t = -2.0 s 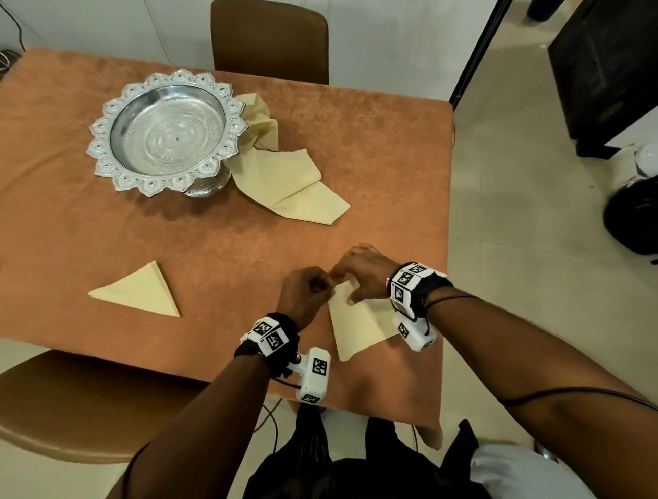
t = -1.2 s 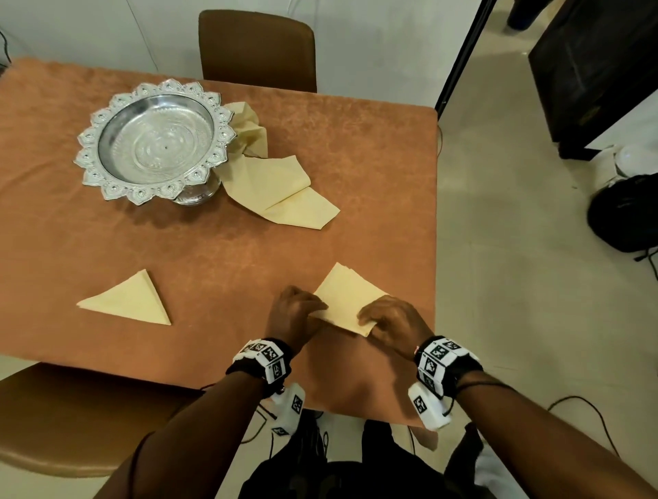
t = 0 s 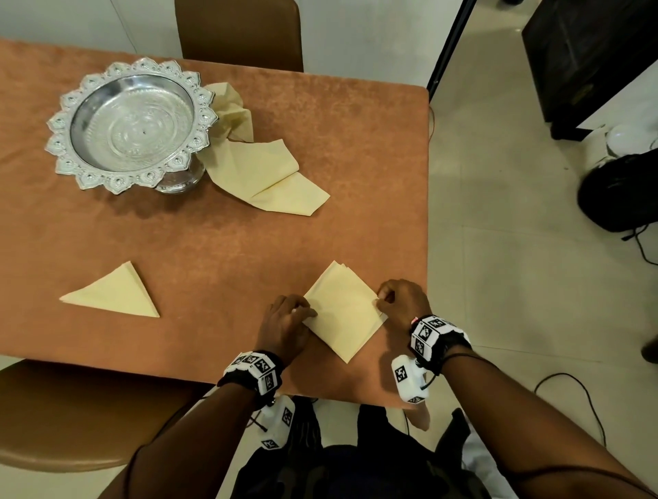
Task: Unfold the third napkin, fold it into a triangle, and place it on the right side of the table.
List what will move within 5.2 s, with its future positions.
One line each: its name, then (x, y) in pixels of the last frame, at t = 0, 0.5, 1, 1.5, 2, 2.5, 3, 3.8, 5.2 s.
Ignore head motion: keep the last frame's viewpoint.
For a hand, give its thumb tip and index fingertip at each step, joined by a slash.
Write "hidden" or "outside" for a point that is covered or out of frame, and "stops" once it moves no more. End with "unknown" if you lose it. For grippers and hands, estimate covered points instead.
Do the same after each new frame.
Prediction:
yellow napkin: (344, 311) (348, 313) (345, 313) (343, 293) (343, 292) (341, 291) (343, 283) (343, 293) (340, 314)
left hand: (301, 332)/(312, 318) (304, 335)/(313, 323) (311, 329)/(310, 323) (307, 307)/(310, 305) (307, 298)/(307, 299) (301, 304)/(301, 302) (332, 304)/(336, 290) (294, 315)/(304, 301) (307, 303)/(303, 304)
right hand: (378, 303)/(381, 303) (388, 316)/(387, 310) (371, 345)/(362, 322) (369, 315)/(366, 314) (369, 293)/(370, 288) (367, 289)/(367, 284) (348, 301)/(342, 297) (385, 315)/(379, 308) (470, 337)/(468, 337)

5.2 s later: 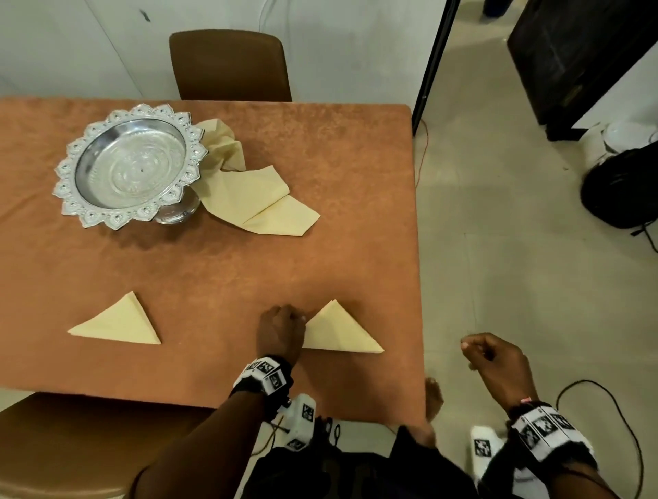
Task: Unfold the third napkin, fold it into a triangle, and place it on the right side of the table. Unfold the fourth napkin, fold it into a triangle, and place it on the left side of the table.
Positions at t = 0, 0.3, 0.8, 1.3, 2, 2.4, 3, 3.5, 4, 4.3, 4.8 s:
yellow napkin: (253, 201) (253, 201) (253, 201) (253, 201) (253, 201) (253, 201) (253, 201) (260, 178) (289, 168) (297, 160) (312, 112)
left hand: (301, 321)/(298, 322) (329, 331)/(333, 334) (401, 298)/(408, 300) (383, 242)/(388, 243) (359, 157)/(360, 157) (353, 159)/(350, 156) (305, 214)/(314, 231) (312, 167)/(316, 162) (340, 132)/(340, 140) (363, 140)/(360, 154) (351, 121)/(335, 154)
right hand: (465, 346)/(462, 346) (544, 337)/(547, 344) (600, 292)/(608, 302) (536, 184)/(545, 190) (481, 56)/(489, 58) (395, 10)/(401, 12) (305, 50)/(313, 47) (280, 116)/(278, 120) (281, 137)/(272, 153) (293, 126)/(293, 132) (301, 85)/(304, 82)

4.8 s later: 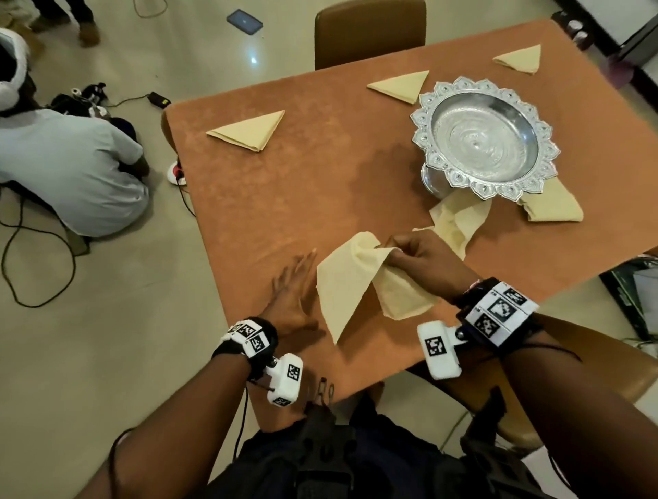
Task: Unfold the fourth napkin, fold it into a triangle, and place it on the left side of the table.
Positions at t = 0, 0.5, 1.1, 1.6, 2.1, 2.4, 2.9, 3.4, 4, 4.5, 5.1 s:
yellow napkin: (365, 278) (385, 252) (309, 262) (305, 258) (335, 250) (337, 242) (327, 281) (324, 288) (309, 229) (329, 296) (330, 309)
left hand: (324, 327)/(314, 251) (329, 267)/(333, 278) (286, 272)/(286, 283) (287, 272)/(288, 282) (298, 257)/(307, 270) (299, 257)/(301, 256) (261, 275)/(263, 277) (266, 292)/(262, 289) (251, 273)/(247, 269) (285, 345)/(276, 346) (286, 354)/(273, 357)
right hand: (380, 253)/(382, 267) (417, 204)/(421, 212) (360, 277)/(357, 275) (329, 238)/(335, 246) (368, 232)/(367, 238) (367, 224)/(366, 229) (389, 234)/(388, 240) (379, 248)/(378, 249) (395, 223)/(395, 218) (396, 298)/(398, 298) (397, 306)/(402, 311)

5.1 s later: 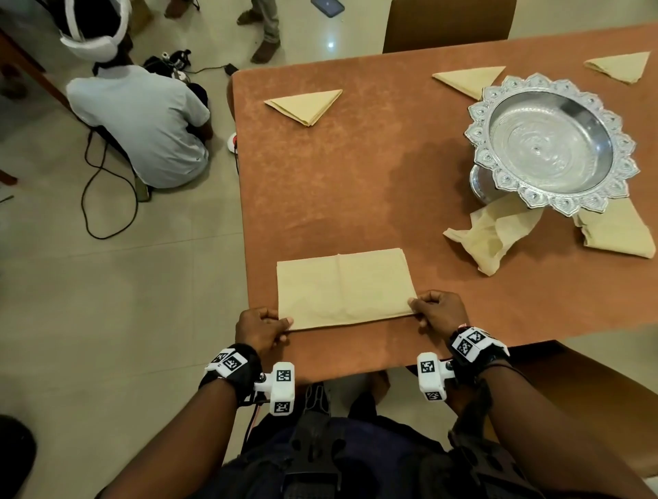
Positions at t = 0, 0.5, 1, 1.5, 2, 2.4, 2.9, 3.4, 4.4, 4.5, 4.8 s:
yellow napkin: (343, 289) (342, 294) (343, 295) (344, 290) (347, 294) (347, 293) (349, 291) (326, 294) (316, 299) stops
left hand: (291, 321)/(280, 320) (294, 332)/(279, 326) (289, 315)/(274, 314) (334, 313)/(334, 313) (316, 298)/(317, 298) (348, 293)/(347, 283) (340, 290)/(342, 284) (312, 255)/(327, 275) (296, 285)/(285, 290) (295, 285)/(280, 289) (293, 291)/(282, 287)
right hand: (411, 301)/(415, 307) (412, 308)/(415, 304) (415, 309)/(420, 307) (358, 305)/(352, 308) (420, 293)/(422, 298) (406, 309)/(419, 309) (411, 297)/(415, 297) (341, 306)/(338, 299) (354, 304)/(350, 297) (347, 301)/(345, 288) (343, 301)/(336, 274)

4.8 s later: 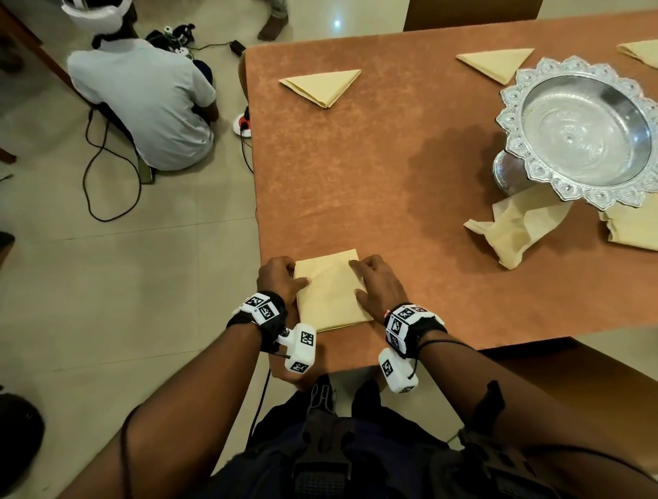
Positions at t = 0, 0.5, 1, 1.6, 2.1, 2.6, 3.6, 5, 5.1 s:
yellow napkin: (331, 290) (331, 292) (328, 289) (334, 291) (332, 291) (351, 251) (355, 291) (357, 281) (357, 281)
left hand: (309, 280)/(298, 276) (327, 326)/(312, 265) (328, 331)/(309, 265) (330, 330)/(309, 264) (328, 326)/(308, 263) (334, 247)/(336, 241) (323, 322)/(325, 316) (324, 297)/(319, 294) (323, 295)/(317, 295)
right hand: (360, 292)/(353, 264) (350, 295)/(354, 259) (339, 301)/(332, 298) (363, 266)/(364, 263) (345, 272)/(352, 267) (372, 251)/(368, 247) (392, 323)/(383, 305) (392, 290)/(396, 293) (392, 292)/(397, 293)

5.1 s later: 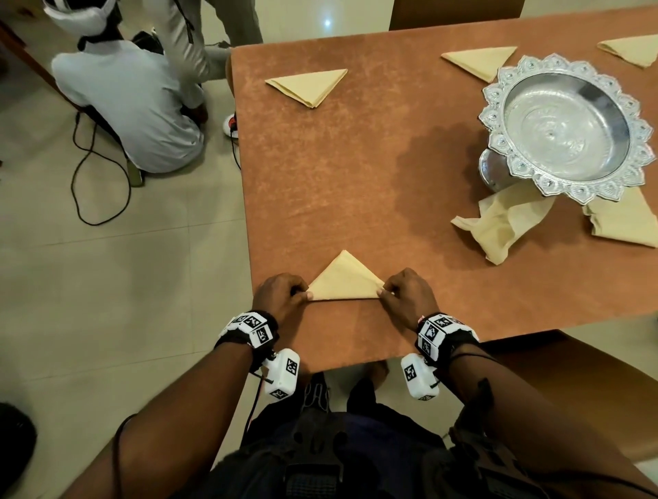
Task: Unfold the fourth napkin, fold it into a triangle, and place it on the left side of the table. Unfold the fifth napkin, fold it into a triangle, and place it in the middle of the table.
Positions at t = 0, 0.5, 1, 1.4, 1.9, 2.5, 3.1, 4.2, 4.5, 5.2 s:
yellow napkin: (345, 280) (346, 280) (347, 278) (350, 277) (344, 278) (346, 280) (356, 281) (354, 295) (377, 304) (377, 304)
left hand: (312, 295)/(306, 294) (310, 290)/(300, 295) (310, 286)/(300, 289) (337, 292)/(341, 283) (326, 300)/(323, 288) (314, 301)/(309, 288) (338, 285)/(348, 254) (318, 307)/(310, 307) (333, 284)/(324, 302) (476, 264)/(465, 257)
right hand: (380, 290)/(385, 291) (382, 284)/(391, 288) (382, 282)/(396, 284) (377, 277)/(383, 278) (368, 290)/(364, 292) (390, 285)/(395, 283) (386, 290)/(392, 284) (394, 301)/(394, 297) (434, 299)/(434, 301) (561, 332)/(557, 332)

